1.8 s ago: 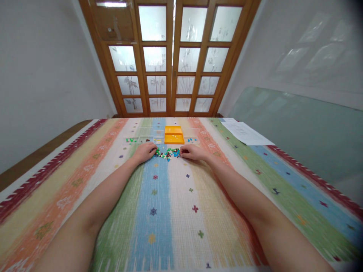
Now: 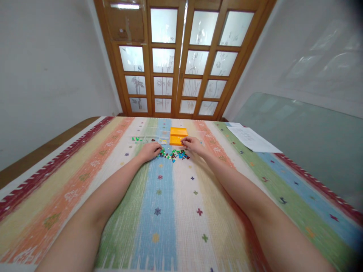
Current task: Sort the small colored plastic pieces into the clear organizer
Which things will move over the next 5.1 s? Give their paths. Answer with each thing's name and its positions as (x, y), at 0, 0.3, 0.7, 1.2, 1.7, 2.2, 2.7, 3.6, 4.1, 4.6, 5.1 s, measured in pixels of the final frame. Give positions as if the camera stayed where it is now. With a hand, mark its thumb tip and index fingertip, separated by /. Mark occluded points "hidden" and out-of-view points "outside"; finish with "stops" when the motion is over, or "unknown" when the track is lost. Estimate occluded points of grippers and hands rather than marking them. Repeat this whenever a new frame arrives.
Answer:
small yellow plastic piece: hidden hidden hidden (186, 153) (188, 151) (172, 142) (168, 138) hidden hidden hidden hidden
small yellow plastic piece: hidden hidden hidden hidden hidden hidden hidden hidden hidden (180, 152) (178, 144)
right hand: (183, 143)/(181, 143) (190, 152)/(188, 153) (189, 155)/(187, 156) (189, 155)/(187, 155) (189, 152)/(188, 153) (173, 144)/(172, 143) (171, 138)/(168, 136) (185, 155)/(182, 156) (183, 154)/(183, 155) (183, 155)/(183, 156) (180, 149)/(179, 149)

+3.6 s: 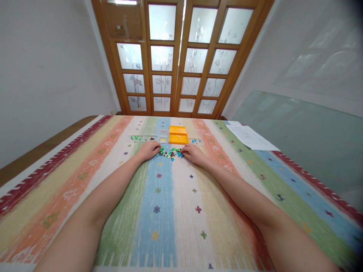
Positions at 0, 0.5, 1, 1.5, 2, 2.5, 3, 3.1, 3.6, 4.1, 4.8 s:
small yellow plastic piece: hidden hidden (179, 150) (177, 143) (166, 135) hidden hidden hidden hidden hidden hidden
small green plastic piece: hidden hidden hidden hidden hidden hidden (160, 147) (160, 147) (153, 139) (135, 134) (140, 136)
left hand: (159, 148)/(161, 150) (159, 148)/(161, 150) (159, 148)/(161, 150) (159, 148)/(161, 150) (154, 145)/(157, 145) (160, 149)/(164, 148) (159, 149)/(161, 149) (159, 149)/(161, 149) (152, 141)/(153, 140) (134, 135)/(135, 134) (139, 137)/(141, 136)
right hand: (184, 153)/(181, 154) (181, 152)/(182, 154) (182, 153)/(182, 155) (179, 147)/(178, 147) (167, 136)/(166, 136) (172, 146)/(170, 146) (173, 148)/(171, 147) (173, 148)/(171, 147) (173, 148)/(171, 148) (172, 149)/(170, 149) (169, 149)/(168, 147)

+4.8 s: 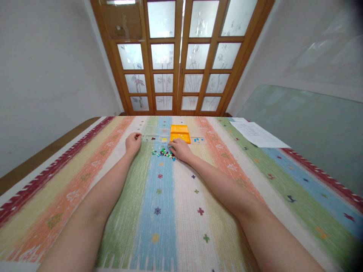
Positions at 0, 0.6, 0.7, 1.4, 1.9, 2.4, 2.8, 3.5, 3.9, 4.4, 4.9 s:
small white plastic piece: hidden hidden (172, 145) (173, 142) (178, 138) (185, 134) (186, 133) (185, 134) hidden hidden hidden
left hand: (140, 137)/(142, 136) (157, 144)/(159, 145) (159, 146)/(160, 146) (161, 148)/(163, 148) (161, 148)/(163, 149) (162, 149)/(166, 149) (161, 149)/(165, 149) (161, 149)/(165, 150) (157, 147)/(162, 146) (158, 148)/(160, 148) (158, 149)/(160, 150)
right hand: (170, 148)/(169, 147) (172, 146)/(171, 146) (173, 145)/(172, 144) (175, 143)/(173, 143) (179, 140)/(178, 140) (187, 135)/(185, 135) (188, 136)/(186, 135) (187, 136)/(185, 135) (186, 137)/(183, 136) (176, 145)/(174, 145) (171, 151)/(172, 154)

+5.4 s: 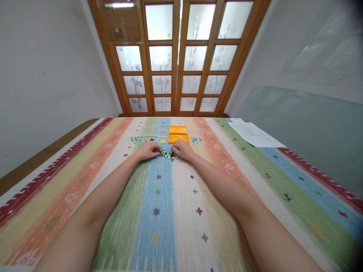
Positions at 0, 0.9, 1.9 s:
small dark plastic piece: (159, 151) (150, 139) (150, 138)
small blue plastic piece: hidden (170, 150) (179, 139)
left hand: (160, 154)/(161, 154) (150, 141)/(150, 140) (149, 140)/(150, 138)
right hand: (171, 148)/(172, 151) (170, 152)/(171, 155) (180, 138)/(178, 142)

